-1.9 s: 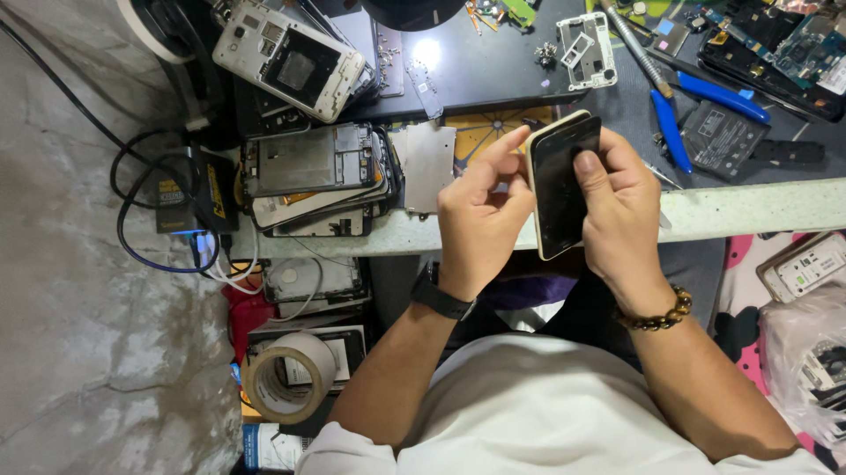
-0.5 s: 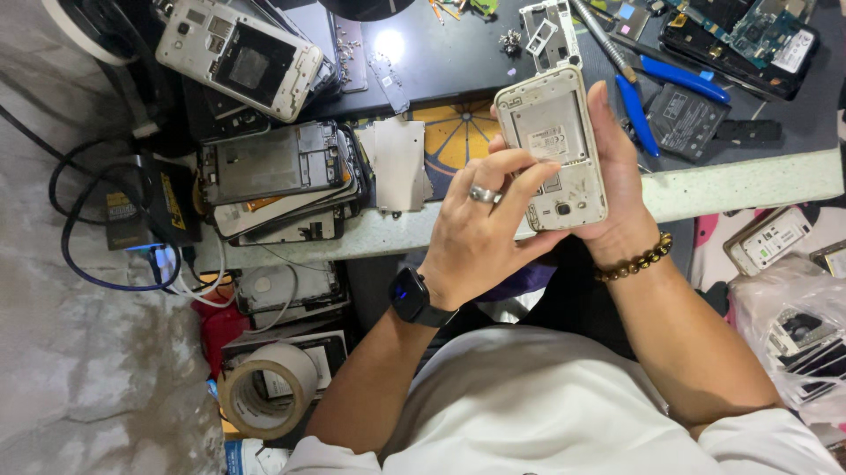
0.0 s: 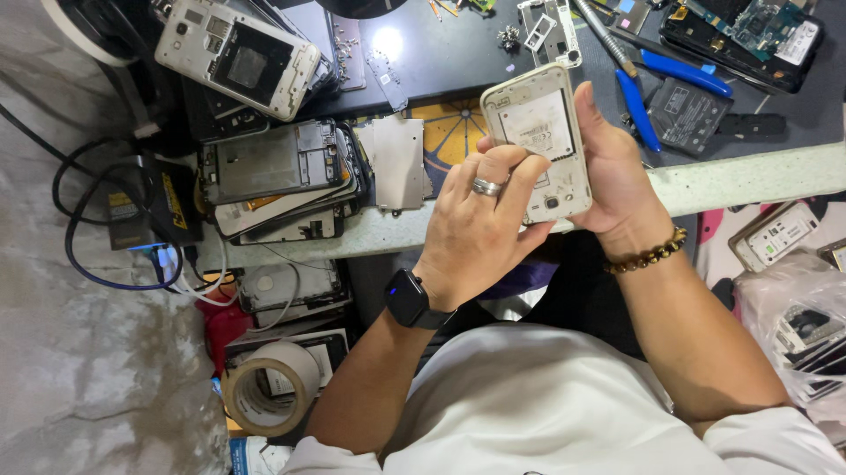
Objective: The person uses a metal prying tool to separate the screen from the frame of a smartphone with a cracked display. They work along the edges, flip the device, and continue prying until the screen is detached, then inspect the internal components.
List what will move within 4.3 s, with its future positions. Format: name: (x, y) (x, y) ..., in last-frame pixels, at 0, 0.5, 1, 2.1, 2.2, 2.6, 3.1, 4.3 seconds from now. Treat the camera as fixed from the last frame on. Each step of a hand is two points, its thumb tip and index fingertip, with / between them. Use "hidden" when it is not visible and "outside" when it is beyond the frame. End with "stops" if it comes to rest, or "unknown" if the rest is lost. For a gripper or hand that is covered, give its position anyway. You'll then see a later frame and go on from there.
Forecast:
gold smartphone with cracked screen: (538, 145) (540, 169) (502, 171) (516, 190) (517, 187) (527, 191) (528, 185) (523, 183)
metal prying tool: hidden hidden (577, 164) (601, 143) (624, 142) (629, 171) (640, 160) (585, 227)
left hand: (545, 221)/(544, 159) (534, 217)/(486, 131) (500, 213)/(481, 129) (519, 226)/(529, 181) (521, 225)/(529, 179) (524, 226)/(535, 181) (533, 222)/(542, 177) (530, 221)/(538, 175)
right hand: (595, 89)/(505, 108) (568, 178)/(549, 158) (596, 117)/(597, 88) (604, 148)/(587, 133) (630, 151)/(609, 126) (610, 175)/(602, 167) (599, 167)/(612, 161) (568, 203)/(569, 195)

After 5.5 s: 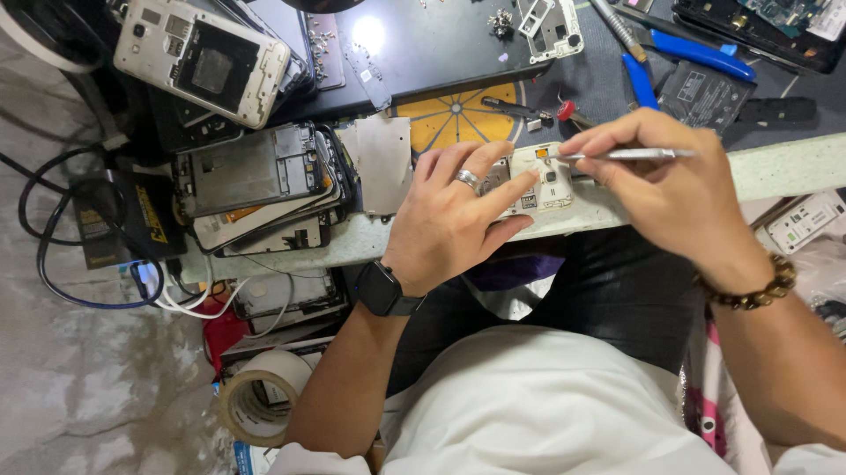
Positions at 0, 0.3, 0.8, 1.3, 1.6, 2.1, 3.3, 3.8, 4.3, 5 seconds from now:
gold smartphone with cracked screen: (518, 182) (516, 181) (519, 184) (511, 183) (513, 189) (508, 191) (486, 164) (484, 165) (501, 141) (512, 139)
metal prying tool: (624, 156) (592, 215) (619, 182) (654, 170) (616, 170) (604, 168) (685, 139) (620, 139) (557, 185) (552, 179)
left hand: (526, 222)/(533, 175) (526, 222)/(534, 172) (524, 224)/(534, 179) (518, 214)/(522, 161) (517, 225)/(524, 155) (513, 227)/(519, 149) (453, 141)/(507, 130) (438, 135)/(502, 128) (498, 146)/(482, 93) (504, 191)/(499, 137)
right hand: (587, 162)/(589, 154) (580, 203)/(568, 188) (581, 169)/(590, 163) (609, 164)/(627, 165) (576, 164)/(589, 159) (564, 163)/(570, 158) (633, 129)/(646, 137) (588, 144)/(576, 155) (523, 228)/(523, 168) (520, 214)/(530, 147)

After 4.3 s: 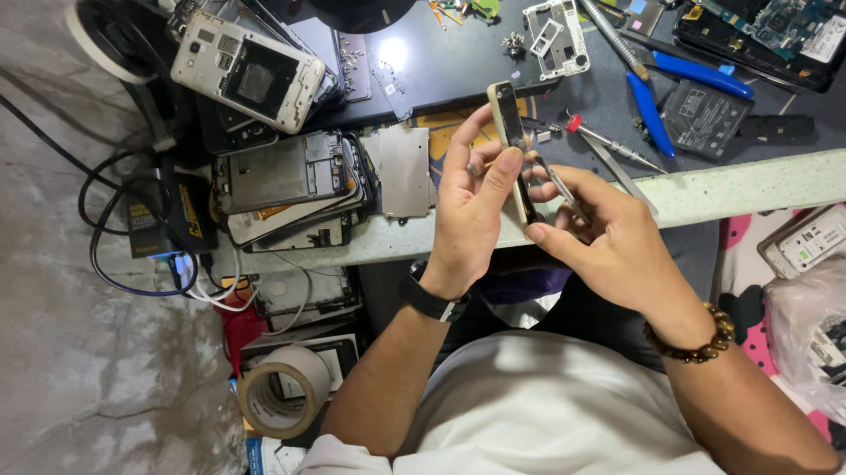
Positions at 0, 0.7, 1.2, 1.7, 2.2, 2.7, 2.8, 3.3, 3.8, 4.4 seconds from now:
gold smartphone with cracked screen: (512, 152) (523, 150) (513, 156) (532, 142) (534, 142) (528, 154) (525, 159) (527, 160) (532, 178) (530, 179)
metal prying tool: (564, 193) (560, 188) (541, 188) (569, 179) (580, 178) (574, 176) (577, 177) (578, 208) (555, 259) (583, 206)
left hand: (509, 156)/(495, 108) (514, 199)/(510, 148) (499, 202)/(486, 146) (517, 198)/(520, 155) (518, 196)/(523, 155) (508, 199)/(501, 155) (504, 196)/(487, 138) (532, 170)/(514, 137) (557, 181)/(528, 130) (559, 190)/(503, 82)
right hand: (532, 233)/(532, 177) (529, 220)/(539, 157) (518, 229)/(530, 160) (542, 218)/(550, 159) (554, 216)/(554, 158) (537, 228)/(574, 158) (539, 232)/(577, 162) (534, 228)/(583, 172) (528, 232)/(567, 196) (565, 205)/(556, 189)

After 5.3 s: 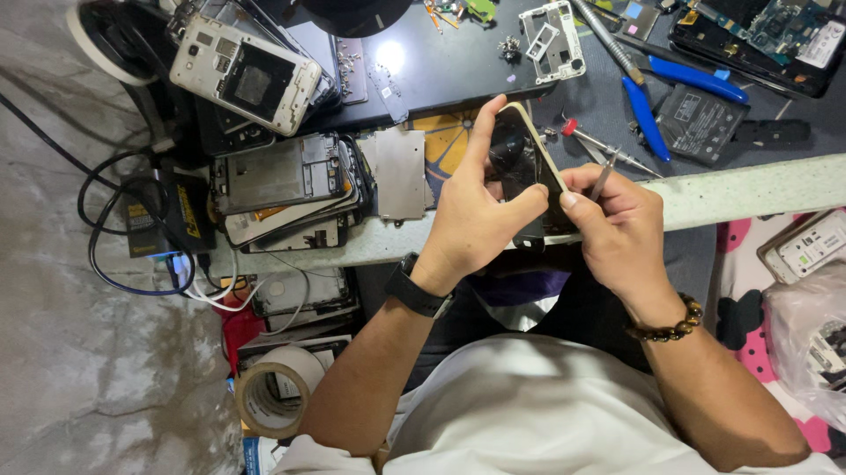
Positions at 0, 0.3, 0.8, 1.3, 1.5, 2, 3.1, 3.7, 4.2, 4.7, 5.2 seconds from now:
metal prying tool: (599, 185) (602, 180) (595, 184) (588, 177) (590, 171) (595, 161) (634, 258) (602, 252) (621, 236) (632, 225) (631, 225)
left hand: (542, 192)/(500, 94) (538, 194)/(499, 100) (543, 195)/(502, 98) (549, 186)/(509, 97) (549, 179)/(509, 93) (545, 182)/(507, 102) (545, 156)/(492, 93) (538, 167)/(493, 103) stops
right hand: (567, 196)/(554, 189) (569, 196)/(558, 183) (562, 200)/(556, 185) (556, 199)/(548, 186) (555, 194)/(548, 184) (566, 184)/(558, 174) (608, 223)/(612, 215) (573, 229)/(583, 223) (588, 214)/(595, 207) (594, 210)/(602, 203) (596, 210)/(605, 201)

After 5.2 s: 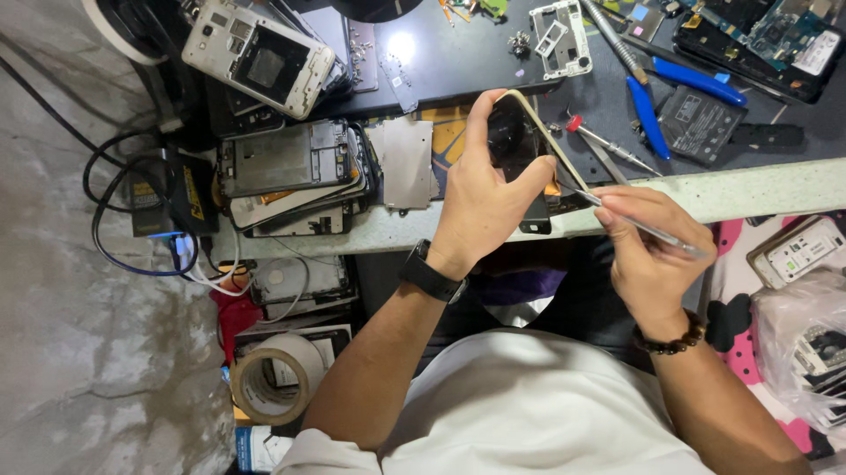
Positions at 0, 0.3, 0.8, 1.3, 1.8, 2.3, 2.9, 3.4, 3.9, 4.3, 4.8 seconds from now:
metal prying tool: (634, 223) (640, 212) (640, 203) (691, 213) (643, 250) (586, 261) (619, 251) (658, 244) (625, 254) (677, 246) (687, 211)
left hand: (548, 162)/(503, 91) (547, 160)/(501, 90) (549, 164)/(504, 92) (558, 152)/(506, 97) (552, 153)/(499, 103) (548, 151)/(477, 109) (544, 157)/(475, 116) (547, 153)/(481, 111) (556, 155)/(487, 111) (558, 157)/(495, 103) (562, 157)/(505, 85)
right hand: (600, 208)/(609, 199) (602, 200)/(609, 196) (602, 197)/(609, 191) (648, 201)/(650, 201) (602, 224)/(618, 216) (576, 231)/(582, 224) (588, 215)/(602, 221) (619, 219)/(635, 216) (603, 217)/(609, 213) (631, 213)/(648, 213) (695, 226)/(678, 163)

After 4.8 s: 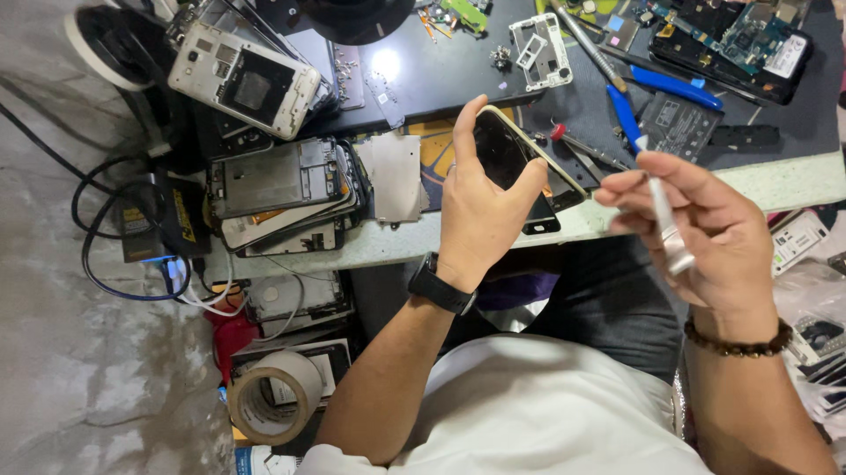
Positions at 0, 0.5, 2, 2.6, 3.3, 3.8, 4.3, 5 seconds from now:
gold smartphone with cracked screen: (526, 168) (522, 166) (518, 172) (521, 174) (519, 176) (527, 180) (523, 178) (511, 188)
metal prying tool: (662, 211) (624, 247) (612, 214) (618, 189) (597, 225) (628, 177) (619, 174) (540, 319)
left hand: (540, 163)/(481, 95) (539, 158)/(477, 90) (529, 167)/(485, 109) (533, 171)/(490, 106) (533, 179)/(496, 109) (529, 185)/(501, 110) (533, 181)/(497, 106) (475, 177)/(500, 117)
right hand: (670, 226)/(652, 164) (591, 216)/(592, 202) (580, 189)/(579, 178) (575, 178)/(568, 167) (561, 198)/(566, 189) (582, 178)/(575, 173) (581, 175)/(572, 171) (504, 298)/(502, 273)

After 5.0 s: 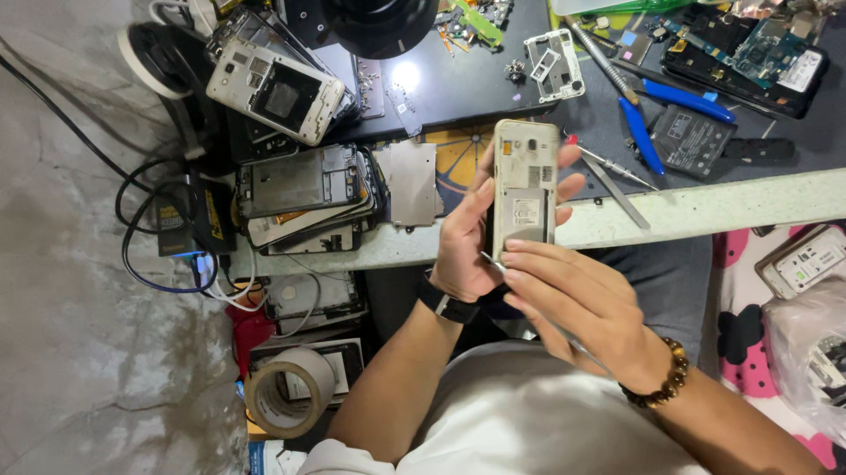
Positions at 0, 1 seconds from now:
metal prying tool: (549, 317) (636, 218)
left hand: (488, 179)/(515, 122) (481, 164)/(509, 118)
right hand: (514, 296)/(512, 270) (594, 210)/(590, 206)

